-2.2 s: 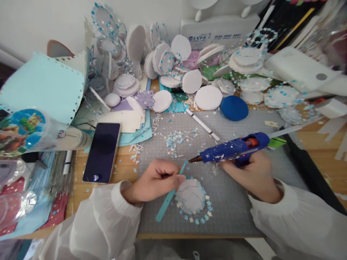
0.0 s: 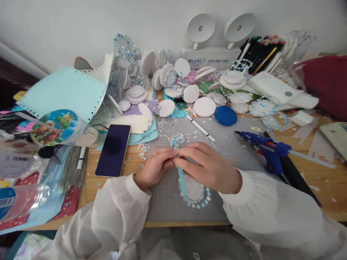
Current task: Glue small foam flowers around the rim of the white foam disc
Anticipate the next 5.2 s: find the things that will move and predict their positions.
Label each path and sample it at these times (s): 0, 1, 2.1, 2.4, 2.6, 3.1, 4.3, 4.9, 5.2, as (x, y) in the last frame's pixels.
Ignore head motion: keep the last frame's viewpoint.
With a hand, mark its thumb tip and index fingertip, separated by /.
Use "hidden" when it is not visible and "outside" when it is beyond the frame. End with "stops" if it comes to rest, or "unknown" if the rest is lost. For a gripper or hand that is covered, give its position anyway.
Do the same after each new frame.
teal tweezers: (181, 173) (211, 153) (210, 153) (207, 153) (206, 154) (206, 154) (209, 152) (219, 145) (216, 147)
white foam disc with flower rim: (195, 190) (195, 190) (193, 188) (193, 188) (193, 188) (193, 186) (193, 185) (196, 166) (196, 162)
small blue foam flower: hidden (200, 172) (198, 172) (197, 173) (197, 173) (196, 172) (196, 171) (193, 155) (191, 152)
left hand: (179, 150)/(169, 164) (192, 182)/(188, 186) (192, 177)/(180, 183) (192, 177)/(181, 183) (192, 177)/(180, 182) (193, 176)/(180, 182) (192, 174)/(181, 180) (189, 160)/(183, 168) (187, 158)/(183, 166)
right hand: (182, 163)/(175, 162) (210, 152)/(208, 155) (206, 154)/(205, 157) (205, 152)/(204, 155) (204, 154)/(204, 157) (201, 154)/(202, 157) (206, 146)/(206, 151) (208, 154)/(209, 149) (204, 163)/(206, 153)

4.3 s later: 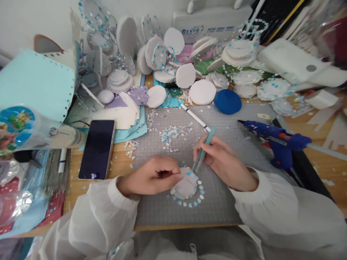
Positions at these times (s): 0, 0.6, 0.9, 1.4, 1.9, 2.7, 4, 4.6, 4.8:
teal tweezers: (204, 150) (217, 143) (213, 145) (213, 150) (215, 150) (210, 155) (207, 178) (205, 180) (204, 181)
white foam disc with flower rim: (187, 186) (190, 165) (190, 161) (187, 162) (187, 161) (181, 171) (175, 172) stops
small blue foam flower: (188, 174) (184, 155) (182, 151) (180, 149) (180, 149) hidden hidden hidden hidden
left hand: (183, 178)/(170, 185) (180, 163)/(173, 171) (177, 160)/(172, 169) (176, 156)/(171, 167) (176, 157)/(172, 168) (188, 204)/(192, 147) (189, 194)/(187, 159) (188, 193)/(183, 161) (188, 193)/(184, 161)
right hand: (201, 144)/(201, 149) (202, 154)/(204, 147) (198, 165)/(201, 152) (194, 158)/(200, 161) (194, 156)/(200, 160) (191, 161)/(195, 164) (190, 170)/(184, 166) (190, 176)/(180, 171) (188, 177)/(179, 173)

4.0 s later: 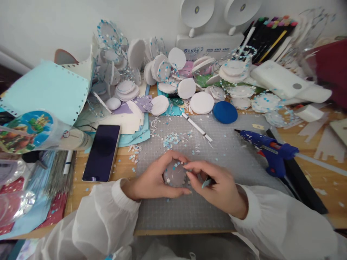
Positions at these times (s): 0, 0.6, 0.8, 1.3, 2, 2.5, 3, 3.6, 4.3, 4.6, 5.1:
teal tweezers: (206, 182) (204, 184) (203, 185) (252, 155) (223, 151) (217, 151) (209, 147) (222, 153) (213, 162) stops
white foam disc with flower rim: (177, 176) (175, 175) (175, 175) (181, 172) (186, 180) stops
left hand: (190, 197)/(188, 164) (189, 196)/(184, 165) (189, 196)/(185, 165) (187, 195)/(187, 161) (187, 203)/(191, 164) (185, 206)/(190, 159) (160, 142)/(152, 161) (170, 150)/(177, 158) (179, 162)/(181, 162) (181, 164)/(182, 167) (181, 166)/(184, 167)
right hand: (191, 175)/(185, 170) (191, 180)/(182, 175) (189, 182)/(180, 176) (235, 141)/(221, 141) (207, 146)/(206, 143) (202, 148)/(203, 143) (198, 148)/(212, 149) (205, 151)/(227, 153) (200, 164)/(220, 161) (200, 165)/(220, 163) (202, 163)/(220, 160)

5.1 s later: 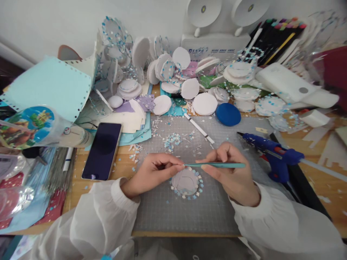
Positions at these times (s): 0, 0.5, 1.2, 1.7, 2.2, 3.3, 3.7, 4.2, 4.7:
blue hot glue gun: (274, 152) (274, 152) (274, 152) (274, 152) (274, 152) (274, 152) (274, 152) (266, 150) (278, 151)
teal tweezers: (217, 165) (216, 163) (216, 163) (215, 162) (223, 157) (176, 201) (147, 179) (150, 187) (152, 185)
small white foam flower: (184, 165) (183, 164) (184, 166) (183, 165) (190, 156) hidden hidden hidden hidden
left hand: (183, 167)/(185, 168) (182, 166)/(182, 167) (182, 167)/(183, 168) (182, 167)/(183, 167) (180, 163)/(182, 169) (172, 164)/(163, 175) (161, 155)/(154, 165) (166, 163)/(159, 172) (169, 162)/(163, 170)
right hand: (204, 165)/(222, 163) (203, 163)/(222, 161) (204, 164)/(222, 161) (204, 164)/(221, 161) (213, 156)/(231, 154) (190, 195)/(178, 202) (286, 194)/(306, 198) (256, 167)/(271, 157) (266, 165)/(275, 159)

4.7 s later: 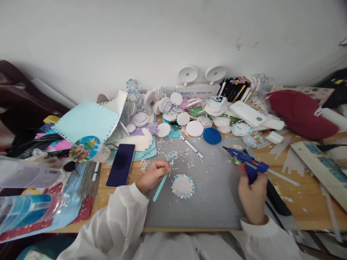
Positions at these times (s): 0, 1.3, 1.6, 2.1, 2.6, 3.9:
blue hot glue gun: (248, 162) (208, 156) (202, 158) (201, 158) (201, 159) (238, 159)
right hand: (242, 173)/(249, 169) (202, 163)/(208, 164) (199, 166)/(203, 166) (200, 165)/(203, 166) (200, 166)/(203, 166) (231, 165)/(240, 164)

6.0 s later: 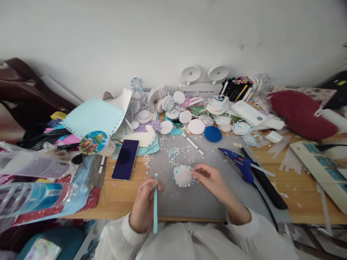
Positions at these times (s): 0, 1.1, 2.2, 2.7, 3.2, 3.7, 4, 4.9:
teal tweezers: (156, 205) (169, 197) (233, 178) (206, 151) (200, 155) stops
white foam disc with flower rim: (184, 176) (194, 175) (196, 178) (185, 178) stops
small white foam flower: (156, 175) (159, 174) (204, 165) (191, 159) (187, 166) (187, 164) (187, 166) (184, 168)
left hand: (155, 180)/(154, 195) (161, 177)/(155, 195) (188, 171)/(189, 180) (184, 166)/(180, 175) (182, 167)/(176, 173) stops
right hand: (193, 172)/(193, 174) (201, 187)/(206, 176) (220, 176)/(221, 175) (202, 152)/(203, 152) (197, 157)/(196, 157) stops

